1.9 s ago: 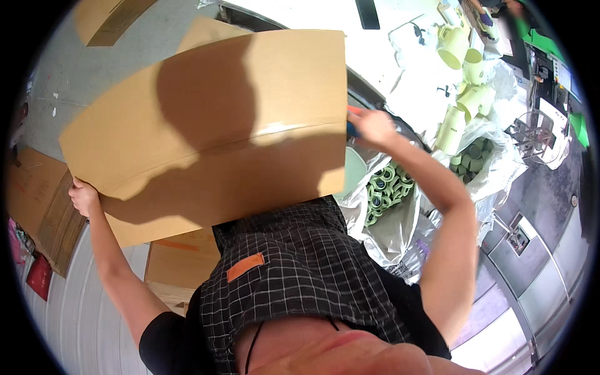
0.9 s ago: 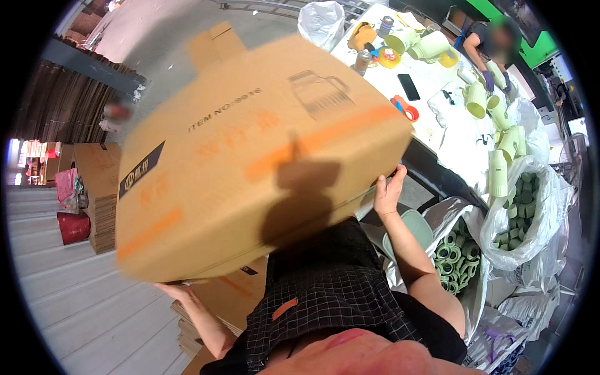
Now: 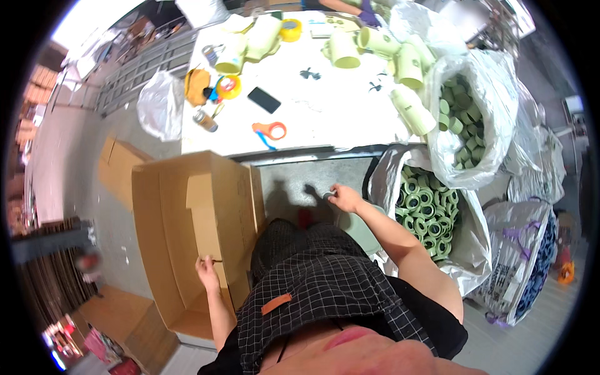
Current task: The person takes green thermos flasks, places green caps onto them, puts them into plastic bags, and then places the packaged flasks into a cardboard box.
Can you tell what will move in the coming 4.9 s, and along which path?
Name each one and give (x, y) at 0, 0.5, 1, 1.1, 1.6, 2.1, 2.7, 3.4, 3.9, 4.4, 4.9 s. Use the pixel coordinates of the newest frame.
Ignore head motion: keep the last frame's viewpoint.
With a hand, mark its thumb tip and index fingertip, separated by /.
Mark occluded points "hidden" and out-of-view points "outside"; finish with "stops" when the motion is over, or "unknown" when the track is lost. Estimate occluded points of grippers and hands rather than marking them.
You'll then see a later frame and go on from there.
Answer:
large cardboard box: (195, 239) (196, 219) (240, 213) (253, 227) (244, 238) (245, 227) (249, 205) stops
pale green stool: (356, 225) (380, 216) hidden hidden hidden hidden hidden hidden hidden hidden hidden
white sack of green rings: (427, 216) (427, 216) (427, 216) (427, 216) (427, 216) (427, 216) (427, 216) (427, 216) (425, 212) (412, 222) (412, 223)
green thermos flask: (413, 110) (413, 110) (413, 110) (413, 110) (413, 110) (412, 112) (378, 186) (374, 160) (390, 178) (373, 178) (357, 181)
green flask cap: hidden hidden hidden hidden hidden (440, 124) (443, 110) (398, 161) (382, 198) (378, 203) (363, 211)
left hand: (211, 261)/(201, 261) (232, 228)/(225, 224) (270, 230)/(257, 221) (293, 223)/(281, 209) (256, 224)/(242, 220) (264, 218)/(247, 215) (357, 178)/(355, 178) (337, 162)/(334, 153) (382, 187)/(389, 159) (377, 182)/(367, 156) (356, 182)/(353, 164)
right hand: (329, 199)/(332, 192) (375, 205)/(375, 206) (390, 171)/(389, 167) (374, 182)/(370, 179) (402, 180)/(403, 174) (416, 115)/(417, 111) (431, 116)/(441, 112) (400, 165)/(406, 151) (393, 215)/(401, 211) (371, 247)/(367, 251) (369, 265)/(375, 255)

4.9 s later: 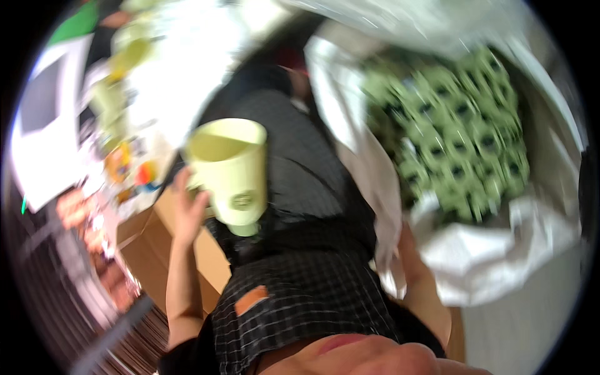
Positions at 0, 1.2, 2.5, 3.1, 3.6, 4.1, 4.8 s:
white sack of green rings: (445, 150) (449, 132) (425, 97) (422, 123) (437, 124) (428, 110) (428, 110)
green thermos flask: (230, 173) (246, 171) (210, 195) (240, 170) (251, 170) (211, 160) (181, 162)
green flask cap: (244, 228) (253, 231) hidden (224, 218) (234, 209) (244, 200) (246, 199)
left hand: (205, 192)/(190, 167) (229, 191)/(207, 171) (227, 192)/(215, 172) (213, 189)/(210, 168) (204, 198)/(212, 177) (180, 178)/(192, 167) (163, 205)/(165, 187)
right hand: (387, 241)/(396, 221) (379, 197)/(385, 196) (411, 143)/(419, 143) (334, 142)/(341, 136) (399, 116)/(420, 130) (394, 86)/(419, 78) (263, 172)/(256, 171)

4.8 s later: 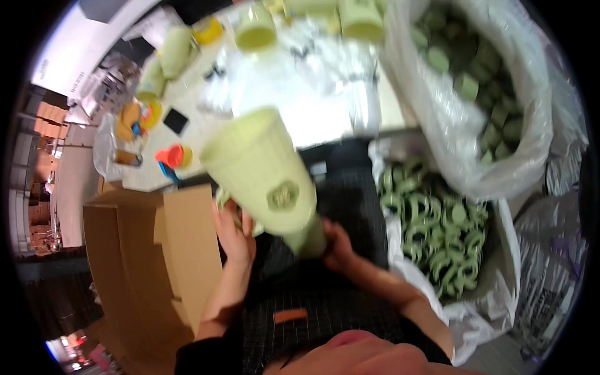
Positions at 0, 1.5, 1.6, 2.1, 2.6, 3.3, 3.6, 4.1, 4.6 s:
green thermos flask: (262, 173) (309, 208) (307, 209) (319, 210) (327, 223) (331, 219) (324, 221) (327, 228) (327, 228)
green flask cap: (307, 239) (281, 257) (281, 258) (285, 257) (286, 253) (289, 247) (283, 253) stops
green base ring: hidden (417, 185) (413, 192) (380, 184) (342, 197) (351, 190) stops
clear plastic bag: hidden hidden hidden hidden hidden hidden hidden (290, 122) (273, 128)
left hand: (221, 204)/(226, 185) (277, 210)/(283, 197) (275, 214)/(280, 200) (279, 220)/(283, 201) (286, 231)/(292, 214) (313, 254)/(310, 226) (272, 128)/(271, 123) (297, 125)/(293, 129) (280, 118)/(286, 122)
right hand: (325, 222)/(312, 217) (417, 192)/(423, 185) (433, 191)/(425, 183) (376, 194)/(383, 177) (343, 235)/(339, 197) (347, 179)/(344, 169) (337, 176)/(330, 160) (316, 147)/(312, 124) (311, 150)/(314, 126)

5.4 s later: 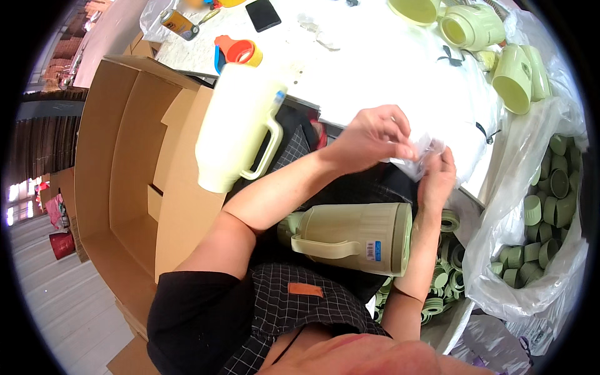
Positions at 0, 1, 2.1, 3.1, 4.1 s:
green thermos flask: (349, 237) (326, 176) (160, 248) stops
green thermos flask: (239, 127) (239, 127) (250, 103) (316, 141) (363, 185)
green base ring: (402, 239) (340, 141) hidden hidden hidden
clear plastic bag: (419, 155) (339, 160) (160, 241) stops
left hand: (406, 153)/(405, 144) (285, 237)/(277, 216) (189, 215)/(172, 192) (247, 146)/(261, 130) (314, 152)/(324, 145)
right hand: (424, 150)/(428, 145) (306, 243)/(327, 210) (224, 146)/(196, 134) (449, 201)/(466, 191) (433, 266)/(464, 220)

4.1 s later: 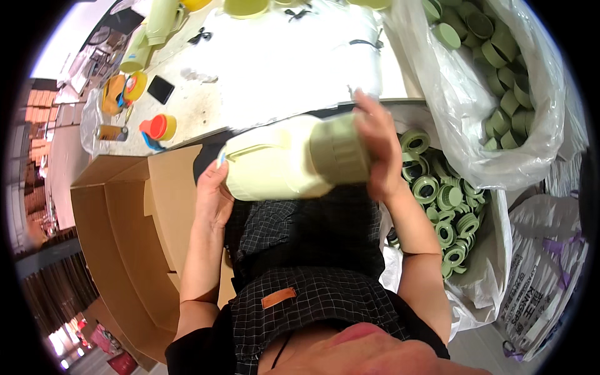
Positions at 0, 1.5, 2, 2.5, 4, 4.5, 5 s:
green thermos flask: (277, 159) (289, 210) (300, 212) (297, 208) (302, 198) (150, 238) (205, 312)
green flask cap: (339, 150) hidden hidden (252, 233) (265, 231) (182, 286) (218, 333)
green base ring: hidden (317, 179) (337, 184) (339, 185) (340, 167) (122, 195) hidden
clear plastic bag: hidden hidden hidden (269, 92) (319, 158) (148, 235) (202, 308)
left hand: (227, 161)/(237, 152) (271, 212)/(270, 190) (285, 237)/(280, 213) (270, 90)/(259, 79) (284, 165)/(277, 145) (149, 262)/(132, 257) (199, 302)/(199, 298)
right hand: (358, 177)/(352, 117) (325, 217)/(316, 179) (349, 124)/(329, 141) (303, 145)/(300, 158) (370, 178)/(369, 177) (249, 263)/(222, 240) (276, 209)/(263, 190)

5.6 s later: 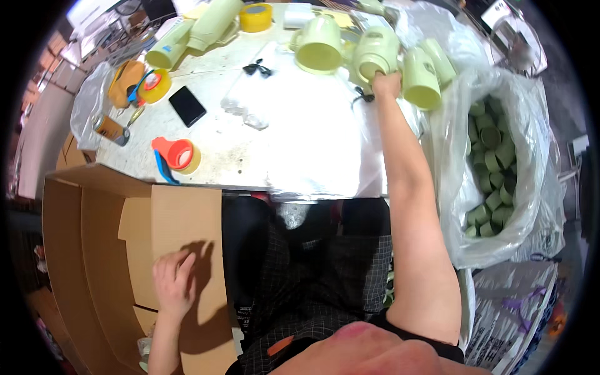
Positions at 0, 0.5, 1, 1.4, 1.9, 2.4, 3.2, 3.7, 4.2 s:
green thermos flask: (376, 53) (382, 235) (345, 238) (379, 234) (397, 270) (384, 257) (371, 320) (377, 308) (399, 247)
green flask cap: hidden (475, 145) (459, 140) (438, 229) (397, 299) (362, 306) (305, 312) (319, 297) (333, 281)
green base ring: hidden hidden hidden (455, 228) (408, 221) (398, 237) (381, 249) (383, 250) (378, 256)
left hand: (187, 273)/(187, 254) (299, 204)/(298, 192) (282, 233)/(283, 221) (256, 227)/(264, 215) (354, 302)/(366, 249) (337, 275)/(323, 247) (333, 309)/(330, 278) (341, 306)/(348, 274) (326, 167)/(324, 169)
right hand: (373, 71)/(389, 70) (437, 203)/(433, 179) (455, 132)/(464, 140) (396, 249)/(415, 213) (396, 219)/(409, 225) (416, 235)/(412, 229) (385, 268)/(377, 244) (393, 258)/(382, 238) (383, 248)/(379, 238)

